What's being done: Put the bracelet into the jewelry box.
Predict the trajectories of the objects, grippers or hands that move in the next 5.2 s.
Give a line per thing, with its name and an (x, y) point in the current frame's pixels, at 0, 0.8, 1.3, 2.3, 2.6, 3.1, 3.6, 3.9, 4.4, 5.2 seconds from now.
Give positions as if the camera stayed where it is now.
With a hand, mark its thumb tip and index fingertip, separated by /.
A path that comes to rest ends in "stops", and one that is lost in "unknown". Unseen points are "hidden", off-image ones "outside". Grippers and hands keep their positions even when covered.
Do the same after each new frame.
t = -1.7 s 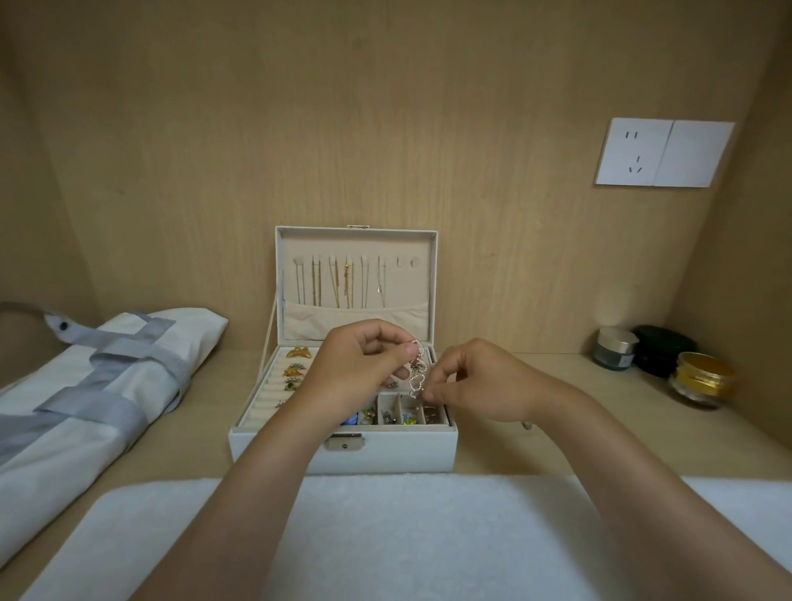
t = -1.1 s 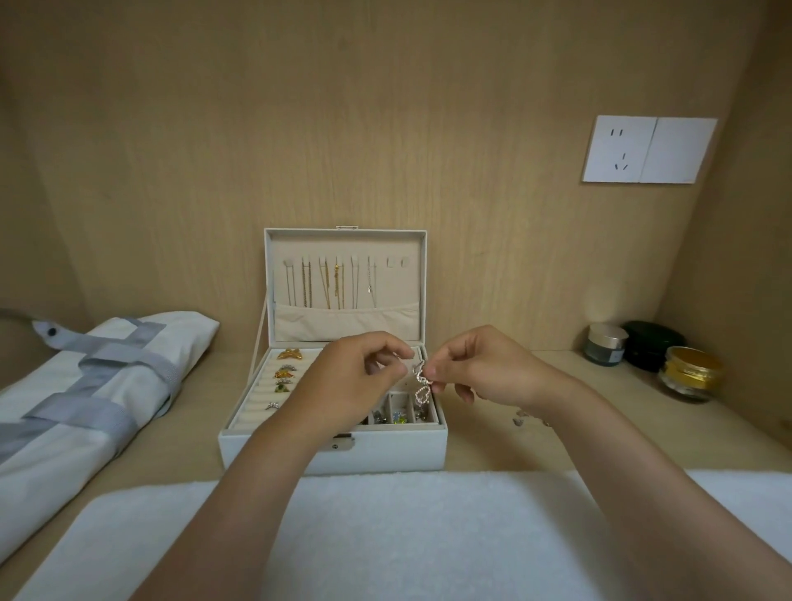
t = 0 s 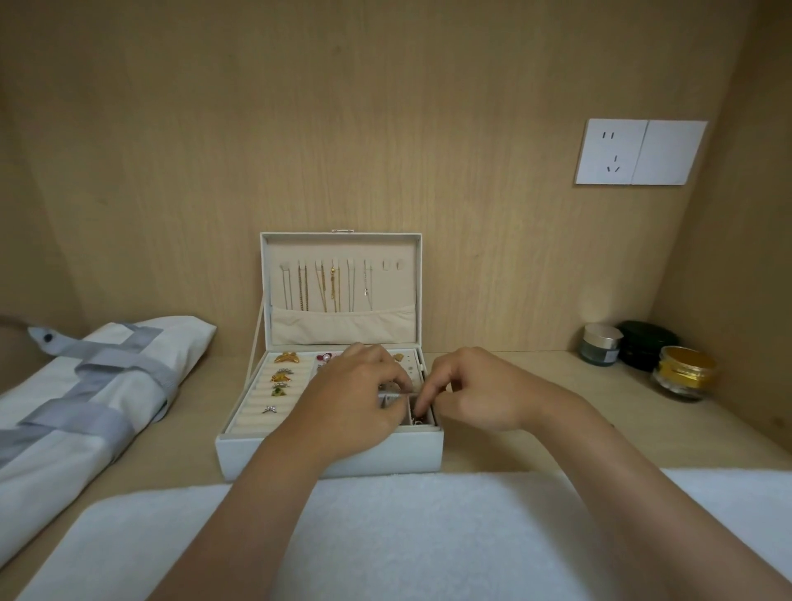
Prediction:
small silver stud earring: hidden hidden (522, 402) (481, 375) (403, 355) (372, 333) (372, 323) (365, 358) (361, 365) (382, 338)
small silver stud earring: hidden hidden (518, 414) (459, 355) (385, 333) (367, 323) (365, 317) hidden hidden hidden
left hand: (408, 397)/(415, 389) (510, 381)/(512, 379) (518, 423)/(522, 416) (463, 359)/(458, 352) (388, 335)/(384, 336) (365, 324)/(366, 323) (366, 317)/(374, 316) (350, 352)/(362, 355) (345, 361)/(360, 365) (392, 359)/(391, 356)
right hand: (438, 399)/(410, 413) (532, 395)/(508, 388) (522, 408)/(515, 408) (483, 371)/(484, 376) (405, 355)/(407, 358) (379, 342)/(373, 336) (375, 325)/(373, 318) (369, 359)/(368, 356) (365, 360)/(365, 362) (382, 338)/(385, 340)

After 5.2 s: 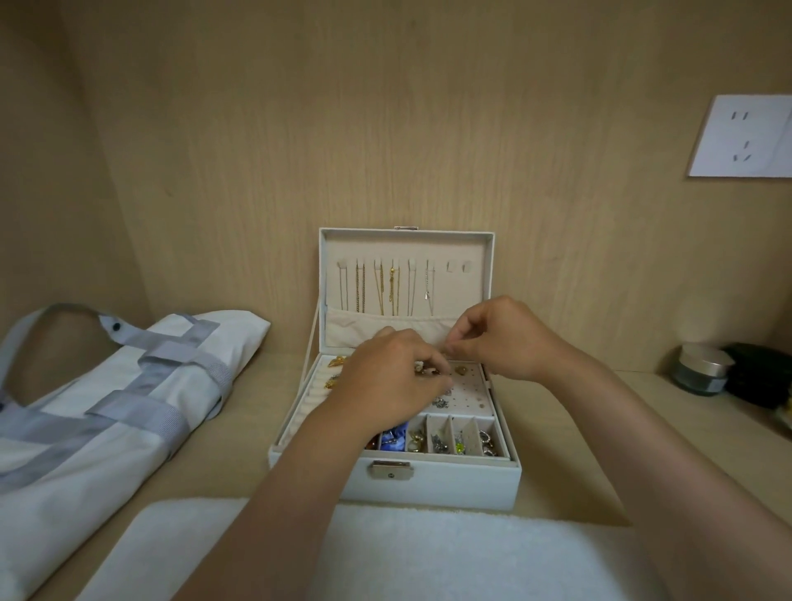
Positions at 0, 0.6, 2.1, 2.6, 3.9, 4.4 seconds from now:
small silver stud earring: (445, 348) (422, 375) hidden hidden hidden hidden
small silver stud earring: hidden (401, 336) (426, 333) (432, 378) hidden hidden
left hand: (458, 375)/(456, 370) (402, 333)/(404, 333) (417, 324)/(429, 340) (419, 370)/(436, 370) (458, 360)/(471, 345) (599, 401)/(609, 391)
right hand: (446, 348)/(449, 351) (422, 370)/(422, 370) (422, 354)/(423, 328) (435, 382)/(439, 380) (506, 347)/(504, 351) (647, 419)/(625, 406)

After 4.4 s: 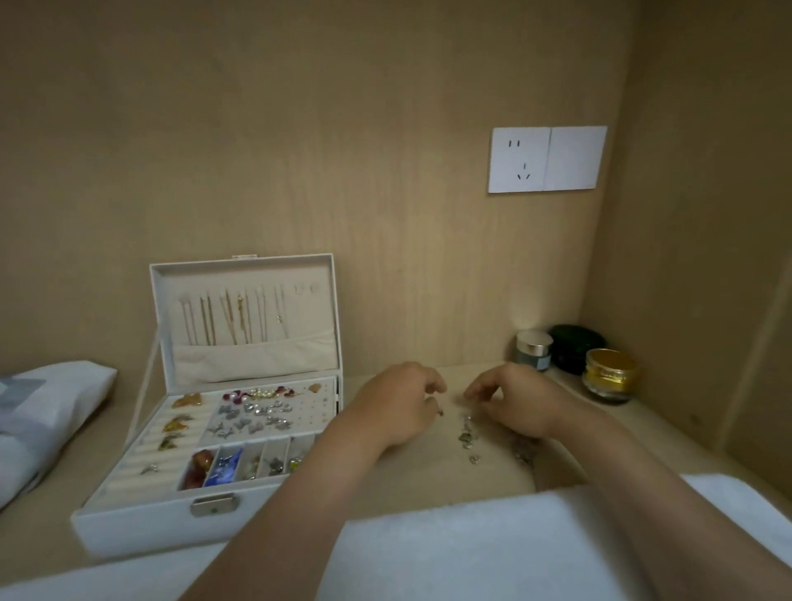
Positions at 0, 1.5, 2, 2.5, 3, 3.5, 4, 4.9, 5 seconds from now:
thin rose-gold jewelry piece: (468, 421) (422, 397) (268, 410) (241, 450) (248, 391) (240, 401) (274, 410) (315, 455) (315, 458)
left hand: (433, 395)/(446, 385) (386, 372)/(392, 376) (262, 385)/(265, 379) (245, 388)/(247, 386) (242, 372)/(247, 371) (251, 372)/(254, 365) (283, 396)/(279, 391) (307, 442)/(321, 426) (309, 442)/(322, 428)
right hand: (476, 404)/(462, 395) (423, 385)/(414, 386) (285, 399)/(278, 398) (252, 441)/(244, 442) (265, 396)/(258, 373) (253, 404)/(242, 386) (281, 401)/(276, 411) (322, 443)/(313, 453) (322, 443)/(314, 452)

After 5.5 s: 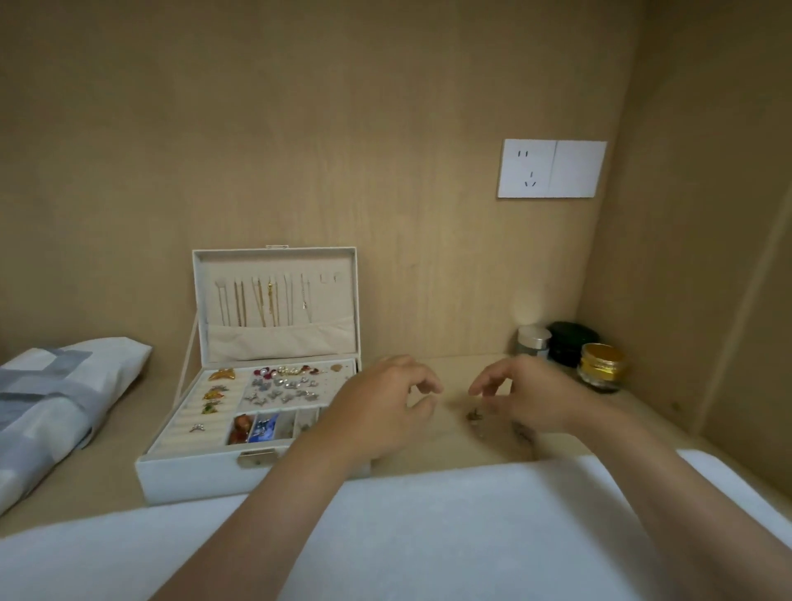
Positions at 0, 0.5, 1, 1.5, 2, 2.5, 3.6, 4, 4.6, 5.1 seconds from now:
tiny sparkly stud earring: hidden (476, 420) (475, 429) (477, 433) (459, 408) (366, 352) (325, 367) (318, 375) hidden hidden
tiny sparkly stud earring: hidden (480, 435) (467, 429) (456, 422) (444, 399) (352, 342) (312, 334) (308, 333) (321, 328) (321, 373)
left hand: (435, 394)/(441, 389) (457, 407)/(468, 406) (471, 424)/(474, 423) (459, 427)/(467, 413) (446, 395)/(445, 391) (351, 342)/(353, 341) (313, 336)/(314, 335) (310, 335)/(308, 333) (321, 320)/(325, 328) (308, 384)/(312, 367)
right hand: (481, 398)/(467, 390) (488, 408)/(473, 411) (477, 433)/(470, 426) (481, 434)/(472, 428) (467, 408)/(450, 406) (365, 359)/(363, 351) (327, 364)/(319, 362) (316, 376)/(317, 375) (319, 339)/(323, 330) (324, 376)/(324, 373)

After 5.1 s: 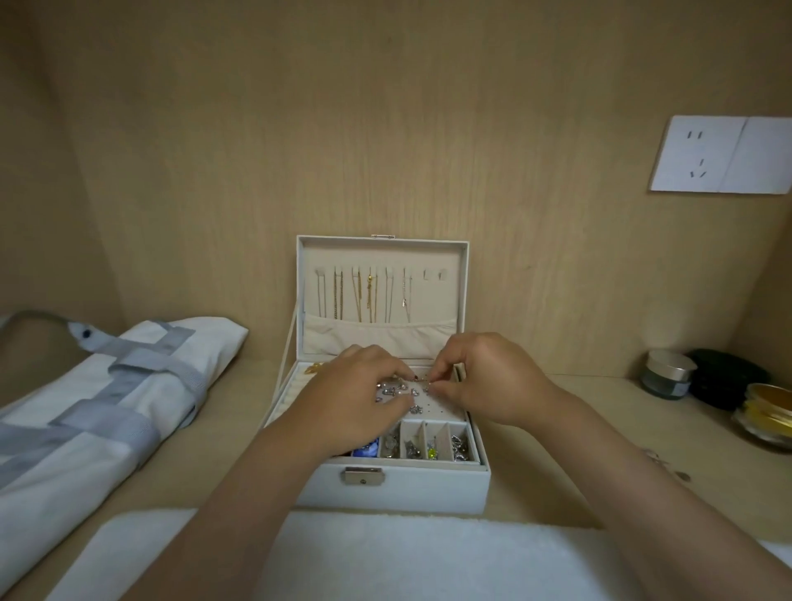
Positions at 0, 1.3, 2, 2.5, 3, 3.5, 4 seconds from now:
gold stud earring: (605, 457) (605, 457) (611, 455) (616, 453) (611, 453) (605, 424) (489, 386)
left hand: (414, 394)/(417, 374) (518, 380)/(516, 362) (614, 446)/(623, 436) (622, 464)/(615, 446) (613, 448)/(608, 447) (601, 407)/(595, 409) (457, 341)/(459, 338)
right hand: (429, 386)/(429, 383) (565, 374)/(555, 369) (634, 430)/(615, 422) (612, 451)/(604, 451) (615, 456)/(604, 449) (603, 431)/(594, 433) (492, 392)/(489, 381)

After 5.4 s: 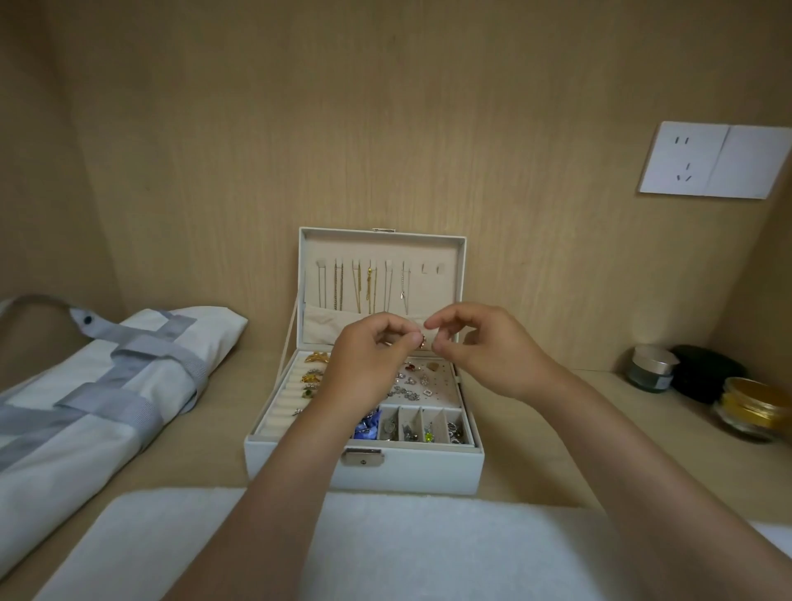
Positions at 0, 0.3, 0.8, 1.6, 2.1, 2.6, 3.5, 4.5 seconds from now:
gold stud earring: (424, 337) (437, 324) (450, 361) (445, 370) (448, 370) (448, 370) (448, 370) hidden
small silver earring: hidden hidden hidden hidden hidden (636, 440) (609, 418) (463, 343)
left hand: (419, 335)/(421, 334) (432, 321)/(436, 320) (424, 361)/(442, 363) (424, 360)/(441, 363) (434, 350)/(447, 349) (566, 373)/(573, 370) (586, 430)/(586, 434) (460, 346)/(460, 351)
right hand: (434, 343)/(426, 329) (435, 332)/(438, 322) (451, 360)/(451, 360) (446, 367)/(445, 369) (465, 349)/(462, 350) (600, 390)/(588, 382) (602, 416)/(599, 422) (463, 351)/(459, 342)

